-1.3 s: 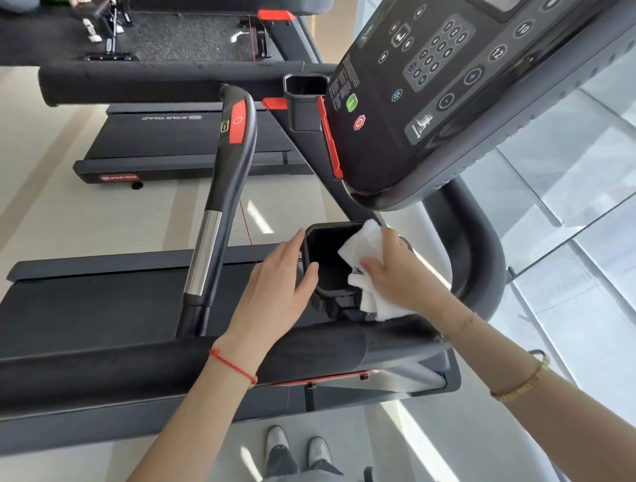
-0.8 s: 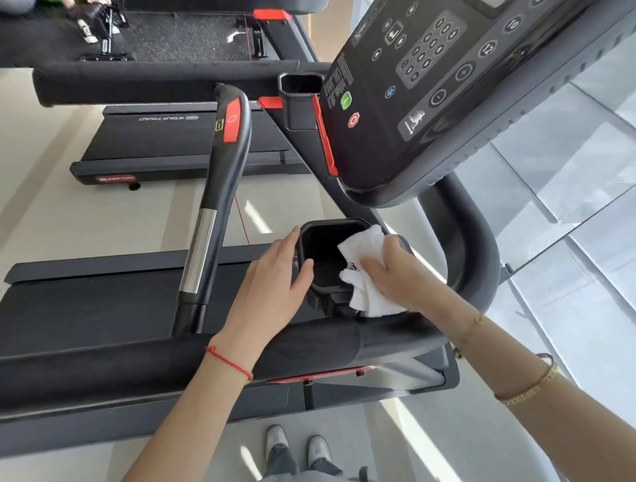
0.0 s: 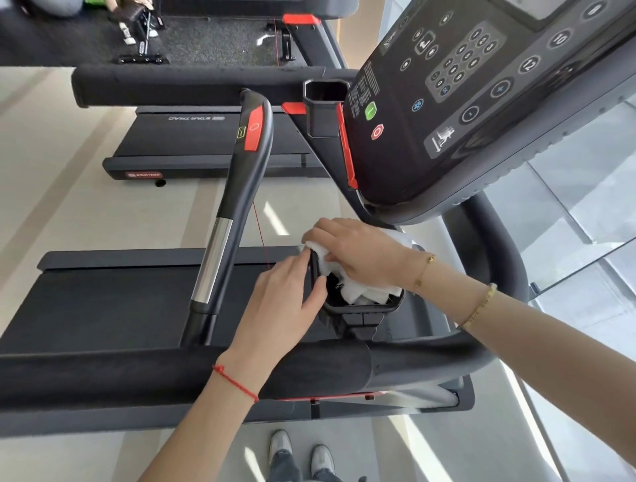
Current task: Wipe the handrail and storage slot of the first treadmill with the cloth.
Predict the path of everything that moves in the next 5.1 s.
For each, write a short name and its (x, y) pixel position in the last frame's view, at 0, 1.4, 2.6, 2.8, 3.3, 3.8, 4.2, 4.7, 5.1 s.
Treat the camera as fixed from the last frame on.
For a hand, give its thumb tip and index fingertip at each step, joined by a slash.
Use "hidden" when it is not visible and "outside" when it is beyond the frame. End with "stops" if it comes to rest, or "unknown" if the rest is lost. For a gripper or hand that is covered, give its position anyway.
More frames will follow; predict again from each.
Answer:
white cloth: (358, 273) (363, 319) (344, 265) (369, 267) (381, 278) (384, 283) (391, 311) (384, 321) (349, 267)
left hand: (323, 275)/(313, 246) (314, 272)/(315, 246) (320, 278)/(308, 248) (322, 276)/(316, 243) (322, 278)/(319, 247) (323, 277)/(319, 245) (322, 278)/(325, 253) (320, 278)/(325, 250) (322, 277)/(320, 252)
right hand: (333, 254)/(306, 237) (355, 315)/(343, 287) (335, 257)/(325, 226) (364, 258)/(357, 227) (376, 267)/(381, 231) (385, 273)/(392, 258) (396, 302)/(381, 265) (383, 321)/(362, 294) (345, 256)/(335, 224)

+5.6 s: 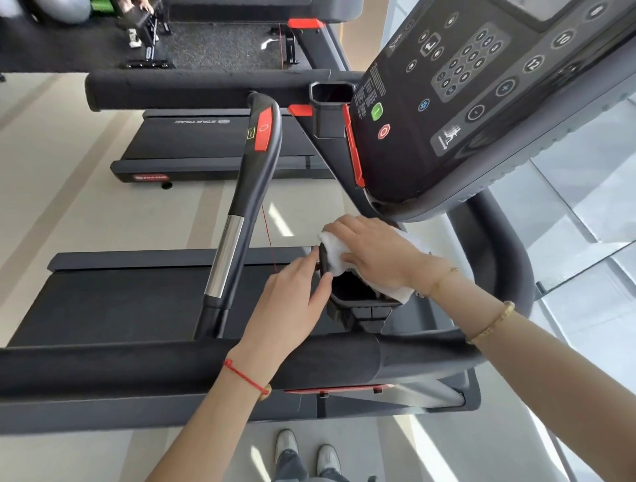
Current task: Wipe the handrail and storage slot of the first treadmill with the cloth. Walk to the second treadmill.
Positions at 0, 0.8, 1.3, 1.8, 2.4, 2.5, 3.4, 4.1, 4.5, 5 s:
white cloth: (356, 264) (402, 283) (351, 327) (233, 370) outside outside outside outside outside outside
left hand: (330, 272)/(323, 244) (320, 279)/(313, 245) (251, 347)/(239, 304) (101, 443)/(83, 397) outside outside outside outside outside outside
right hand: (343, 251)/(326, 227) (402, 278)/(419, 275) (348, 323)/(339, 282) (210, 379)/(194, 338) outside outside outside outside outside outside

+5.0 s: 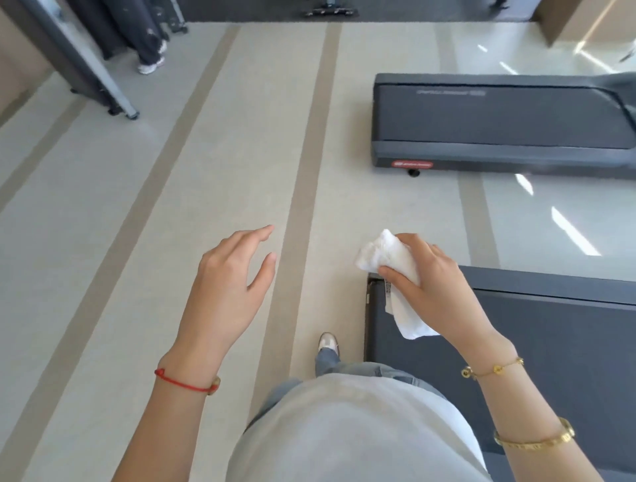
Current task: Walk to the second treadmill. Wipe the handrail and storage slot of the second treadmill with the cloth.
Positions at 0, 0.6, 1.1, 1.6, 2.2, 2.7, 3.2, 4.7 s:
white cloth: (396, 275) (439, 146) (486, 66) (595, 48) outside outside outside outside
left hand: (269, 256)/(271, 232) (370, 92)/(378, 82) (452, 11)/(464, 7) outside outside outside outside outside
right hand: (383, 264)/(391, 243) (433, 134)/(448, 127) (483, 55)/(499, 58) (599, 39)/(614, 40) outside outside outside outside

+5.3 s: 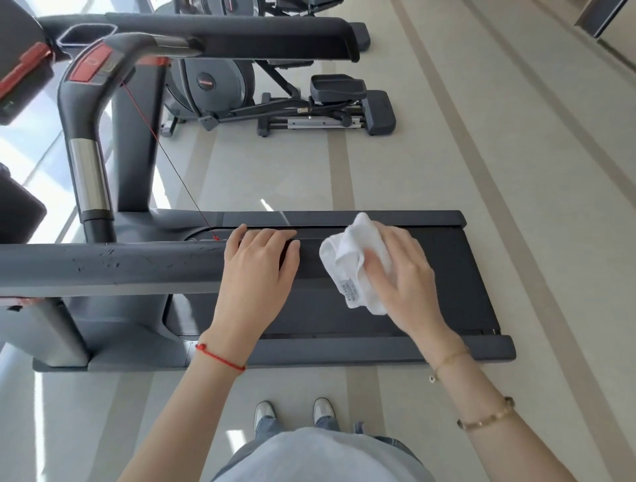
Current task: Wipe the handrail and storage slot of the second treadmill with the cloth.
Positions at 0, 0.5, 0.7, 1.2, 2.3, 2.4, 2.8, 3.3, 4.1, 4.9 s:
white cloth: (356, 262) (350, 260) (326, 259) (162, 262) (87, 259) (68, 260) (85, 260) (188, 259) (361, 266) (323, 256)
left hand: (289, 243)/(291, 238) (287, 243)/(290, 237) (244, 239)/(248, 222) (16, 250)/(30, 229) outside/(16, 239) outside/(17, 240) outside/(18, 241) (95, 248)/(112, 235) (299, 244)/(301, 237) (263, 249)/(270, 234)
right hand: (365, 253)/(363, 234) (349, 254)/(350, 230) (299, 259)/(320, 229) (125, 247)/(166, 228) (70, 226)/(105, 240) (39, 243)/(76, 231) (70, 228)/(104, 245) (179, 234)/(204, 236) (363, 258)/(370, 228) (315, 233)/(328, 233)

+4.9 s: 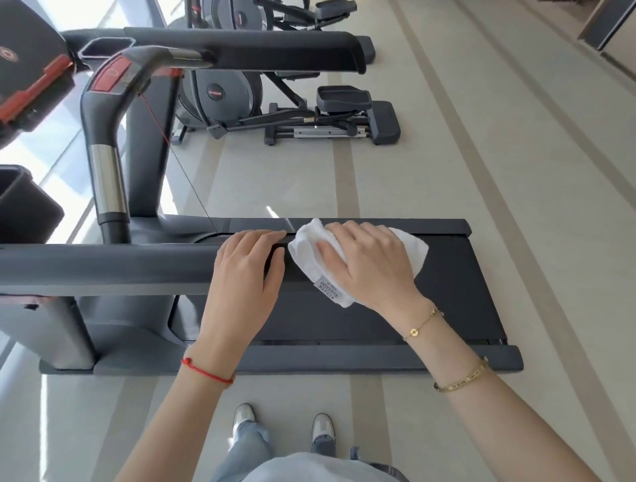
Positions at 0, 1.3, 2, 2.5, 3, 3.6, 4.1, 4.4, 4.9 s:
white cloth: (333, 260) outside outside (26, 261) (97, 263) (295, 262) (348, 266) (361, 264) (271, 263)
left hand: (275, 252)/(282, 238) outside outside outside (32, 250)/(56, 247) (241, 247)/(250, 239) (294, 253)/(293, 242) (294, 255)/(293, 241) (192, 251)/(201, 235)
right hand: (326, 237)/(337, 238) outside outside/(17, 245) (16, 229)/(50, 247) (83, 245)/(112, 236) (291, 249)/(302, 235) (353, 254)/(360, 235) (363, 232)/(372, 254) (254, 248)/(273, 236)

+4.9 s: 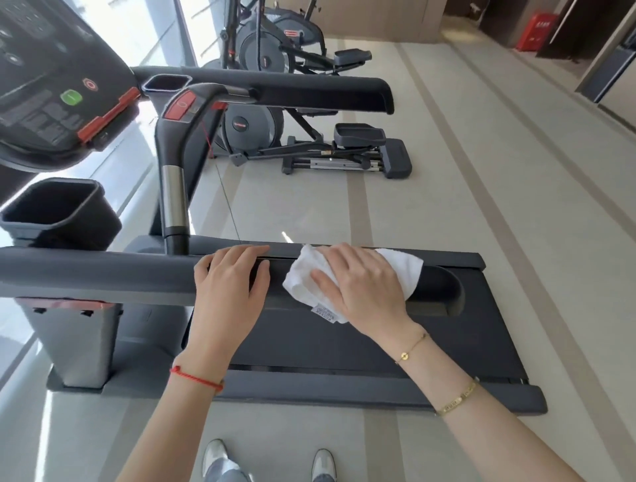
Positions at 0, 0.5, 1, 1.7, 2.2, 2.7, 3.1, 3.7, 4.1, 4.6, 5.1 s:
white cloth: (330, 280) (165, 272) (57, 268) (75, 194) (78, 195) (100, 211) (101, 221) (79, 204) (98, 210) (30, 201) (39, 217)
left hand: (258, 266)/(265, 251) (94, 260)/(107, 247) outside (8, 195)/(13, 181) (17, 198)/(23, 181) (20, 197)/(28, 179) (16, 198)/(25, 176) (19, 199)/(27, 177) (14, 197)/(26, 175) outside/(14, 179) outside/(7, 184)
right hand: (317, 265)/(329, 255) (141, 260)/(165, 243) (26, 246)/(74, 243) (49, 179)/(68, 172) (58, 178)/(66, 173) (86, 184)/(104, 178) (90, 198)/(117, 187) (67, 183)/(61, 170) (86, 194)/(98, 172) (38, 188)/(16, 161) (15, 222)/(37, 223)

